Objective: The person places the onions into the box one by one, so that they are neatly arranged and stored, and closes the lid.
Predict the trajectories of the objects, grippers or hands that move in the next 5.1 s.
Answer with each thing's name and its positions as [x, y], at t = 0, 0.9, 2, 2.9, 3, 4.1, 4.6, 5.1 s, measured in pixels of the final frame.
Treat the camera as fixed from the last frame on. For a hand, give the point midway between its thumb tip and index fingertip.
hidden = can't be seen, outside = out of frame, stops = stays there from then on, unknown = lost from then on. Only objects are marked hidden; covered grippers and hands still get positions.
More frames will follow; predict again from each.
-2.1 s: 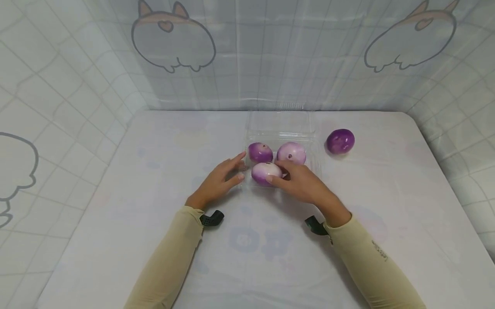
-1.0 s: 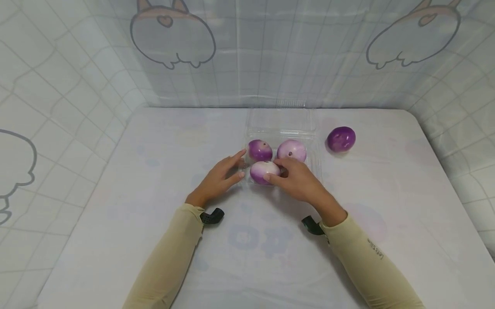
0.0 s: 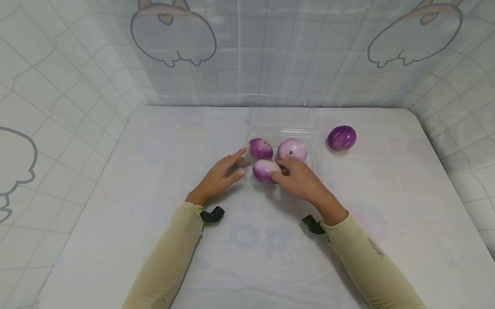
right hand: [267, 170] [265, 170] [279, 159] [339, 134] [344, 134] [343, 135] [347, 135] [345, 131]

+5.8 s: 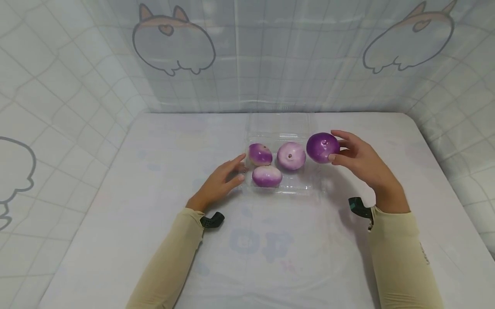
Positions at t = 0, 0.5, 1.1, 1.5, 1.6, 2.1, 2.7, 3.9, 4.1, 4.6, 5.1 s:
dark purple onion: [323, 148] [313, 158] [306, 166] [305, 169] [304, 171] [302, 174] stops
right hand: [324, 144] [313, 156] [305, 165] [303, 167] [302, 169] [300, 173] [299, 176] [323, 155] [330, 159] [329, 154] [315, 137]

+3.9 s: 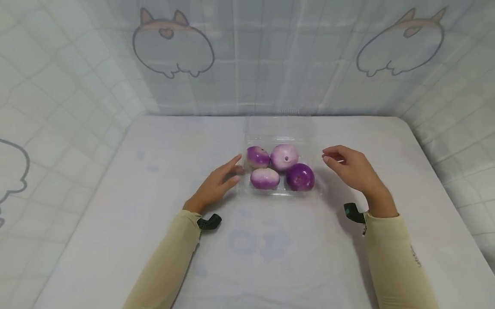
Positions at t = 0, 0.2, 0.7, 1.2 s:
left hand: [234, 167] [230, 165] [228, 147] [237, 134]
right hand: [319, 157] [326, 160] [325, 156] [311, 139]

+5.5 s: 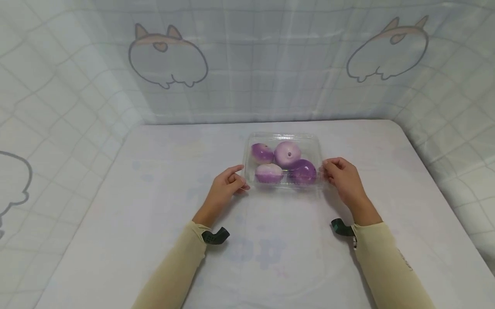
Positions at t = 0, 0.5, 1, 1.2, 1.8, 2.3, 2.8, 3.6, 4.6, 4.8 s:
left hand: [238, 173] [239, 184] [239, 183] [238, 183] [238, 183] [237, 184] [238, 182] [236, 185] stops
right hand: [319, 163] [318, 171] [315, 186] [314, 190] [315, 194] [316, 191] stops

